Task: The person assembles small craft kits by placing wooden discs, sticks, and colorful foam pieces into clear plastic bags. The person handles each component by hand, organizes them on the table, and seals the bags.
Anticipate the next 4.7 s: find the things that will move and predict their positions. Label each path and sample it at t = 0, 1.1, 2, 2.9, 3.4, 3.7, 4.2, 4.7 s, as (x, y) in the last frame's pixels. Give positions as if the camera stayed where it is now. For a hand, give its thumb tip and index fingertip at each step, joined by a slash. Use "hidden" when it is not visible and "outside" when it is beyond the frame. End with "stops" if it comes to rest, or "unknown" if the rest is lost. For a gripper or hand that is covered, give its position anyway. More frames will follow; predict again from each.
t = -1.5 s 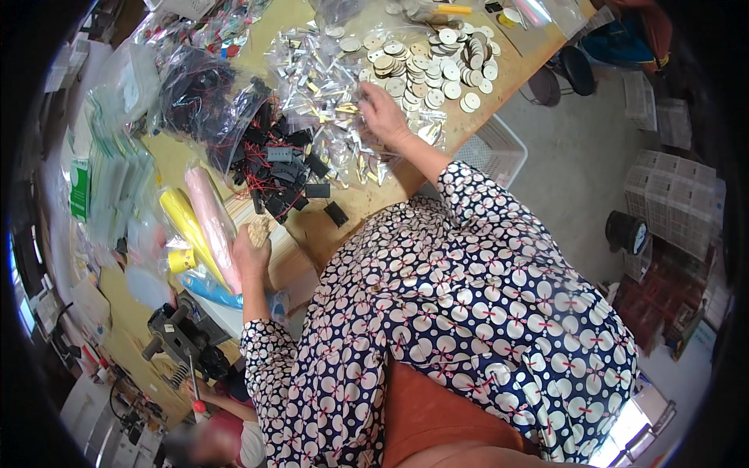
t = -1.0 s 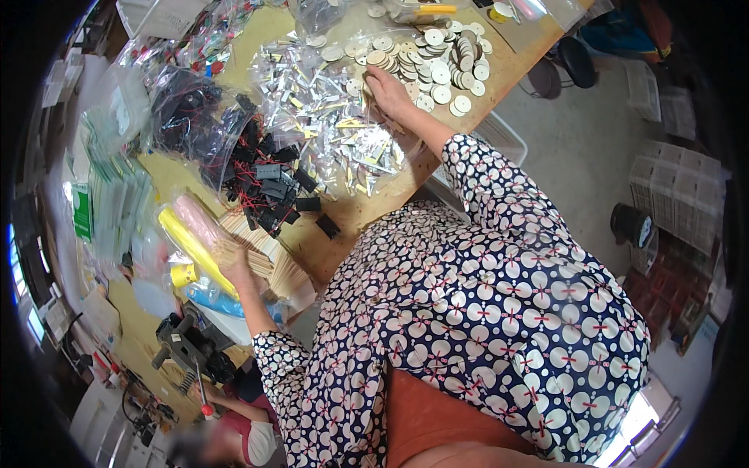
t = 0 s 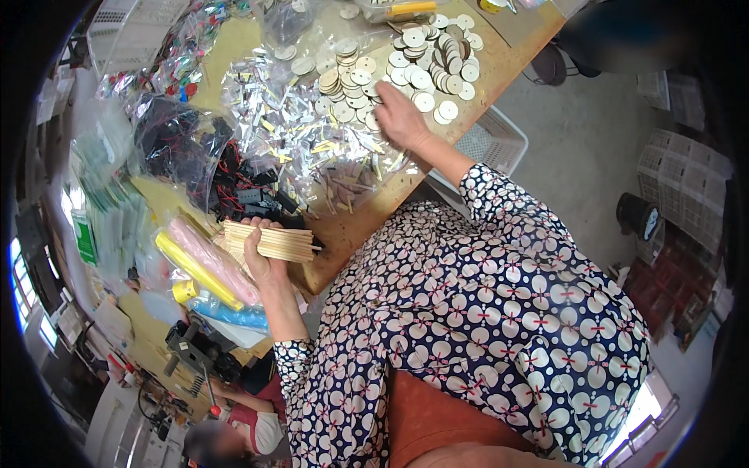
bundle of wooden sticks: (268, 241) (337, 149) (368, 89) (370, 83) stops
bundle of wooden sticks: (279, 268) (279, 268) (279, 268) (279, 268) (243, 224) (254, 245) (232, 275) (283, 244)
left hand: (260, 230)/(247, 222) (327, 124)/(336, 123) (362, 112)/(349, 102) (287, 267)/(271, 246) (261, 230)/(247, 218) (268, 242)/(263, 235) (241, 256)/(239, 255) (271, 236)/(266, 231)
right hand: (380, 104)/(381, 82) (416, 104)/(405, 93) (384, 111)/(394, 89) (408, 122)/(397, 110) (411, 137)/(401, 133) (409, 153)/(400, 151) (382, 168)/(371, 167) (315, 187)/(300, 207)

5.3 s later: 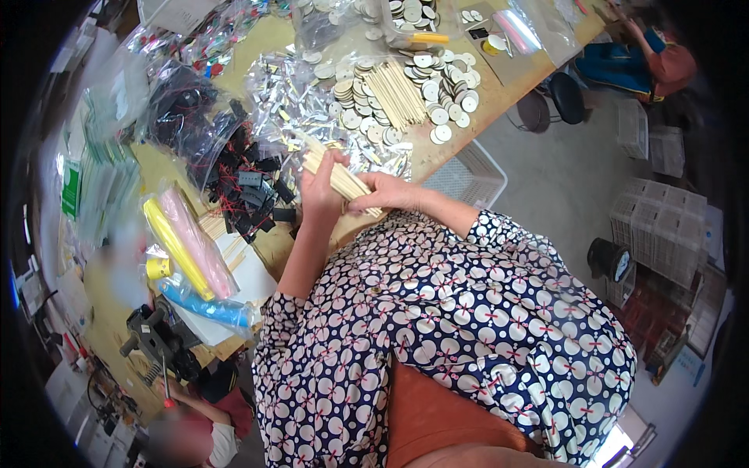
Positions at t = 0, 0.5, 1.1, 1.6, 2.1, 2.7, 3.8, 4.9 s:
bundle of wooden sticks: (343, 179) (387, 149) (389, 84) (395, 87) (407, 86) stops
sleeve of pink paper cups: (198, 241) (198, 241) (198, 241) (175, 234) (184, 228) (213, 199) (184, 171) (173, 183)
short stack of yellow paper cups: (158, 268) (158, 268) (158, 268) (158, 268) (158, 268) (158, 268) (159, 248) (236, 233)
left hand: (329, 153)/(339, 155) (346, 160)/(338, 147) (326, 212)/(324, 203) (223, 257)/(200, 256) (230, 244)/(202, 242) (232, 258)/(202, 245) (165, 247)/(163, 248) (232, 255)/(231, 252)
right hand: (352, 205)/(346, 200) (380, 150)/(383, 148) (396, 86)/(412, 74) (398, 107)/(406, 85) (302, 203)/(289, 191) (241, 206)/(251, 181) (192, 169)/(194, 133) (239, 228)/(247, 209)

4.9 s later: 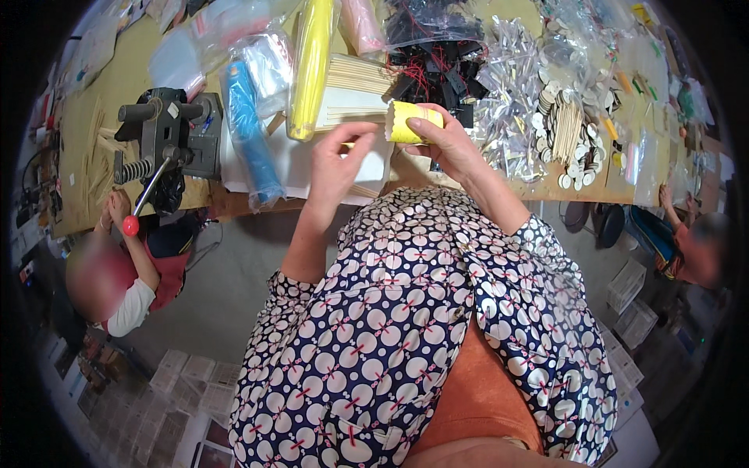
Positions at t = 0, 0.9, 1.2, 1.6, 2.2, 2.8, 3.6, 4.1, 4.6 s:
sleeve of yellow paper cups: (310, 67) (310, 67) (310, 67) (310, 67) (310, 67) (310, 67) (320, 53) (321, 33) (318, 88)
short stack of yellow paper cups: (413, 123) (427, 126) (419, 131) (432, 126) (433, 126) (425, 131) (385, 90) stops
yellow paper cup: hidden (349, 102) (356, 72) stops
yellow paper cup: hidden hidden hidden (361, 132) (335, 139) stops
yellow paper cup: hidden hidden hidden hidden (372, 104) (355, 106) stops
left hand: (364, 136)/(363, 132) (371, 134)/(369, 127) (388, 141)/(391, 138) (370, 124)/(366, 116) (358, 126)/(357, 117) (389, 136)/(393, 128) (320, 114)/(317, 108) (330, 70)/(305, 49) (312, 89)/(318, 69)
right hand: (407, 119)/(410, 108) (418, 123)/(420, 115) (410, 131)/(413, 119) (422, 120)/(423, 115) (424, 121)/(422, 116) (421, 124)/(414, 122) (417, 127)/(421, 105) (426, 133)/(419, 127) (412, 140)/(406, 112)

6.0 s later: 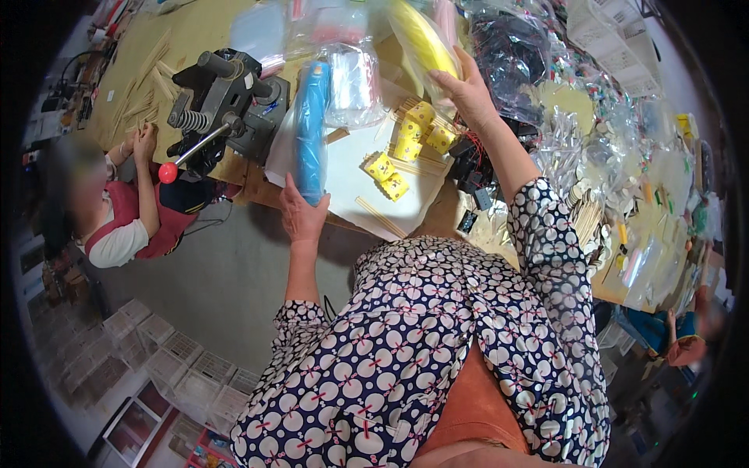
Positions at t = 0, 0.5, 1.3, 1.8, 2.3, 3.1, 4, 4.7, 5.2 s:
sleeve of yellow paper cups: (424, 47) (429, 66) stops
sleeve of blue paper cups: (310, 131) (289, 125) (449, 179) (475, 176) (514, 187) (509, 186) (487, 245) (487, 245) (515, 134)
blue paper cup: hidden hidden hidden hidden hidden hidden (410, 164) (371, 137) (376, 154)
blue paper cup: hidden hidden hidden hidden hidden hidden (413, 164) (373, 137) (380, 153)
left hand: (322, 196)/(287, 177) (261, 197)/(236, 180) (395, 91)/(420, 83) (489, 199)/(487, 181) (507, 247)/(515, 224) (462, 179)/(462, 162) (390, 162)/(394, 161) (357, 150)/(354, 149) (362, 158)/(361, 157)
right hand: (435, 77)/(446, 61) (458, 136)/(461, 119) (491, 253)/(482, 218) (490, 218)/(480, 203) (569, 116)/(568, 107) (508, 134)/(505, 127) (459, 211)/(456, 184) (462, 208)/(465, 181) (493, 142)/(492, 100)

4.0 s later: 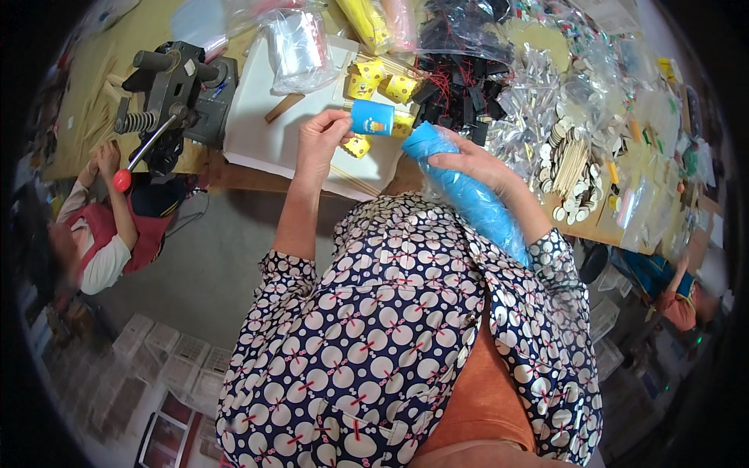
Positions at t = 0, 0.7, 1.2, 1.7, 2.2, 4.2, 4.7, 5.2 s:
sleeve of blue paper cups: (468, 193) (469, 193) (483, 69) (484, 69) (484, 69) (493, 83) (508, 64) (522, 49)
blue paper cup: (372, 118) (325, 98) (334, 115) (357, 114) (335, 103) stops
blue paper cup: (376, 118) (328, 98) (340, 114) (404, 122) (406, 127) (300, 108) stops
stack of blue paper cups: hidden hidden hidden hidden hidden (430, 98) (411, 86) (433, 147)
left hand: (349, 119)/(353, 118) (311, 113)/(307, 114) (319, 121)/(318, 121) (343, 124)/(343, 121) (385, 134)/(386, 135) (425, 100)/(426, 99) (391, 99)/(385, 94) (413, 142)/(417, 135)
right hand: (431, 160)/(425, 131) (434, 156)/(435, 128) (460, 82)/(451, 36) (398, 147)/(399, 103) (397, 152)/(396, 110) (506, 71)/(493, 68) (529, 52)/(506, 51) (410, 158)/(416, 105)

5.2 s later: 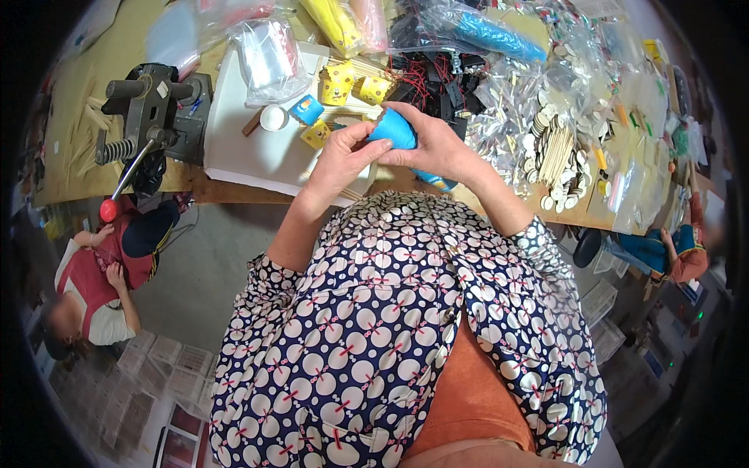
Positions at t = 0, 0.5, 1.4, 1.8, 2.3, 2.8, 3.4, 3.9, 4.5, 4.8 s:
stack of blue paper cups: (407, 145) (406, 168) (406, 163) (403, 163) (409, 162) (406, 167) (398, 166) (398, 170) stops
blue paper cup: (392, 129) (345, 133) stops
blue paper cup: hidden (391, 150) (310, 99) (309, 81) stops
blue paper cup: hidden hidden hidden (388, 149) (343, 112) stops
blue paper cup: hidden hidden hidden hidden (397, 150) (284, 138) (273, 171) stops
blue paper cup: hidden hidden hidden hidden hidden hidden (388, 157) (350, 147) (368, 162) (372, 159)
left hand: (386, 142)/(390, 135) (373, 152)/(376, 151) (324, 119)/(324, 110) (369, 148)/(370, 150) (379, 153)/(381, 154) (305, 133)/(305, 128) (374, 162)/(374, 165) (332, 152)/(335, 154) (343, 159)/(346, 155) (350, 166)/(353, 165)
right hand: (384, 158)/(388, 105) (384, 159)/(392, 133) (382, 157)/(394, 135) (379, 167)/(392, 142) (380, 164)/(393, 135) (378, 168)/(392, 141) (376, 174)/(384, 154) (376, 179)/(383, 151) (373, 189)/(378, 156) (372, 184)/(378, 153)

